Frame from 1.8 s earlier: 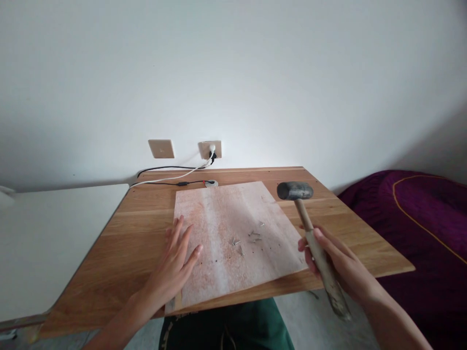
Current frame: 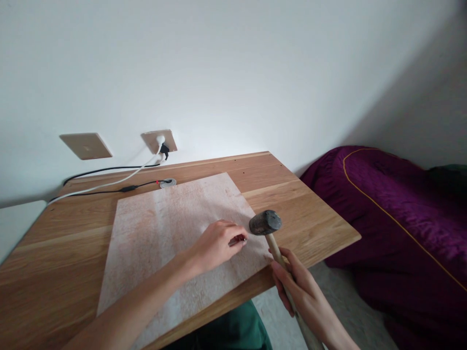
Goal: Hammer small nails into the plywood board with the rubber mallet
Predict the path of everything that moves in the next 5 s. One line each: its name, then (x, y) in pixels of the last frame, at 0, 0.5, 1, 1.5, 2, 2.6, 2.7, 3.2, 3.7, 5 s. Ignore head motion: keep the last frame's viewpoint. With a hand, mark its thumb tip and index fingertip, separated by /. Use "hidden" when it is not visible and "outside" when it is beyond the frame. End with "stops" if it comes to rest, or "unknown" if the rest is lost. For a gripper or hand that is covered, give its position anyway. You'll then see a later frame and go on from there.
rubber mallet with wooden handle: (277, 255) (275, 251) (277, 263) (288, 264) (285, 255) (276, 257) (277, 257) (276, 255) (283, 256) (276, 255)
pale plywood board: (184, 244) (184, 244) (184, 244) (184, 244) (184, 244) (184, 244) (184, 244) (184, 244) (184, 244) (190, 231)
small metal nail: (244, 239) (244, 241) (236, 245) (238, 243) (238, 244) hidden hidden hidden (234, 232) (234, 232)
left hand: (243, 242)/(246, 244) (244, 244)/(247, 244) (239, 244)/(249, 225) (244, 244)/(251, 222) (240, 243)/(250, 221) (240, 244)/(250, 222) (239, 243)/(249, 221) (241, 243)/(250, 217) (222, 228)/(225, 211) (141, 190)/(142, 188)
right hand: (272, 260)/(270, 258) (268, 255)/(270, 263) (278, 274)/(273, 266) (277, 261)/(272, 262) (264, 244)/(273, 259) (265, 253)/(266, 263) (264, 254)/(266, 266) (263, 251)/(268, 264) (262, 265)/(271, 254) (257, 260)/(271, 251)

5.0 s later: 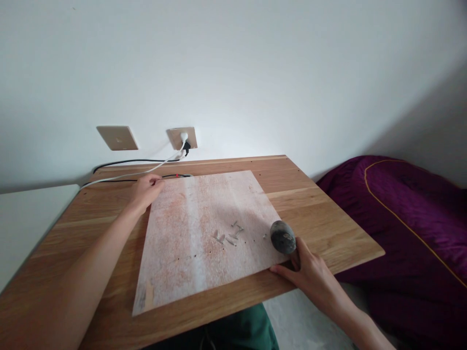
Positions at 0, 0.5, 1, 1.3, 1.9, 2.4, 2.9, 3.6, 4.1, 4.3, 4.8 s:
rubber mallet with wooden handle: (294, 259) (296, 245) (296, 241) (296, 240) (295, 241) (296, 242) (297, 243) (297, 241) (291, 247) (284, 249) (284, 249)
left hand: (162, 182)/(163, 181) (172, 186)/(172, 178) (230, 217)/(235, 226) (230, 217)/(229, 222) (230, 215)/(231, 220) (249, 230)/(255, 232) (252, 230)/(257, 234) (253, 232)/(259, 230) (252, 232)/(259, 211) stops
right hand: (273, 262)/(288, 255) (278, 244)/(285, 241) (278, 234)/(283, 238) (282, 235)/(283, 240) (283, 229)/(286, 240) (281, 232)/(283, 238) (283, 232)/(284, 239) (284, 230)/(285, 240) (276, 241)/(276, 250) (269, 247)/(271, 256) (269, 246)/(272, 255)

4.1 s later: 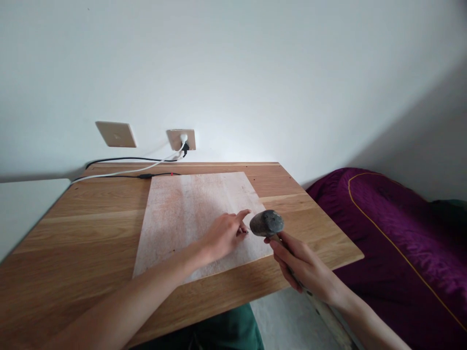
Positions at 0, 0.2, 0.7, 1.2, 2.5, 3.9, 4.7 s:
rubber mallet with wooden handle: (281, 247) (275, 249) (275, 249) (283, 243) (286, 245) (267, 250) (267, 254)
left hand: (245, 233)/(253, 214) (242, 234)/(252, 210) (242, 234)/(251, 213) (245, 235)/(255, 215) (235, 235)/(243, 237) (237, 236)/(248, 222) (235, 236)/(247, 221)
right hand: (268, 241)/(267, 250) (261, 247)/(263, 256) (261, 246)/(263, 256) (270, 236)/(270, 247) (275, 234)/(275, 242) (252, 247)/(254, 258) (251, 248)/(256, 260)

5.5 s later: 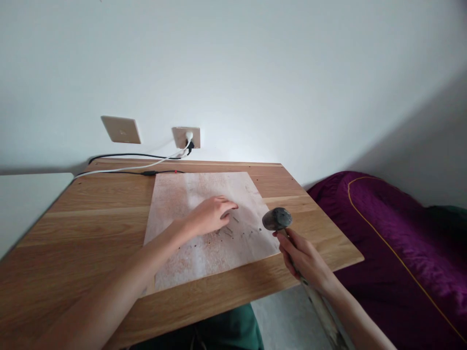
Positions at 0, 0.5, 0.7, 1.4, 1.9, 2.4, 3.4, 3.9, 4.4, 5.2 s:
rubber mallet with wooden handle: (287, 243) (285, 245) (285, 245) (285, 246) (285, 245) (272, 249) (261, 252) (263, 252) (287, 245) (289, 245)
left hand: (227, 216)/(239, 213) (234, 222)/(240, 225) (237, 234)/(241, 237) (233, 234)/(235, 237) (234, 236)/(236, 239) (232, 236)/(242, 222) (229, 236)/(241, 218) (228, 238)/(241, 218) (225, 230)/(231, 231) (216, 227)/(224, 231)
right hand: (276, 233)/(277, 244) (274, 236)/(277, 247) (274, 236)/(276, 246) (274, 236)/(278, 246) (273, 236)/(278, 246) (261, 242)/(259, 251) (248, 251)/(249, 259) (252, 249)/(254, 258) (277, 237)/(278, 248) (278, 237)/(280, 248)

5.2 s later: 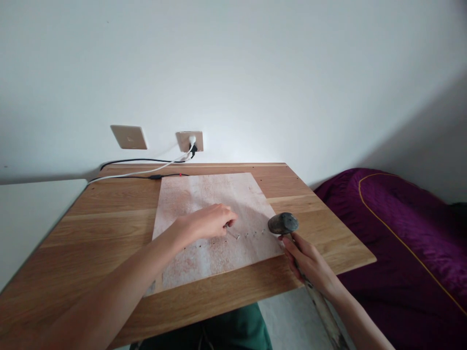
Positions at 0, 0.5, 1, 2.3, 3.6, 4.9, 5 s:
rubber mallet with wooden handle: (293, 245) (293, 246) (293, 247) (255, 257) (285, 241) (239, 260) (238, 262)
small metal nail: (231, 223) (227, 234) (227, 236) (224, 238) stops
left hand: (220, 227)/(228, 232) (226, 234)/(229, 238) (226, 239)/(228, 241) (221, 241)/(233, 225) (219, 222)/(227, 223) (211, 243)/(219, 223) (211, 243)/(220, 222)
right hand: (282, 237)/(285, 248) (283, 237)/(285, 248) (281, 237)/(284, 247) (239, 254)/(247, 265) (273, 231)/(275, 241) (225, 257)/(231, 271) (223, 260)/(229, 273)

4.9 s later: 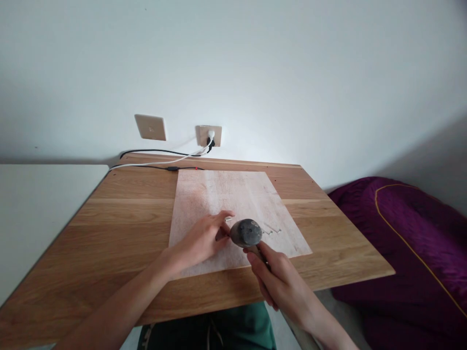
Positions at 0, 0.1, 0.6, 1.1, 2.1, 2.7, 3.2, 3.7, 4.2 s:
rubber mallet with wooden handle: (260, 256) (259, 257) (256, 259) (266, 253) (280, 253) (276, 255) (270, 256) (263, 256) (249, 256)
small metal nail: hidden hidden hidden hidden (219, 220) (221, 230) (218, 233) stops
left hand: (227, 237)/(237, 218) (227, 237)/(238, 217) (224, 234)/(239, 218) (223, 233)/(235, 221) (209, 224)/(218, 224) (212, 230)/(221, 233) (213, 235)/(222, 236) (213, 238)/(222, 240) (214, 239)/(225, 221)
right hand: (246, 251)/(250, 265) (245, 254)/(248, 268) (242, 255)/(245, 268) (255, 248)/(256, 258) (268, 248)/(266, 257) (263, 250)/(263, 263) (257, 249)/(256, 262) (251, 249)/(251, 263) (234, 250)/(236, 262)

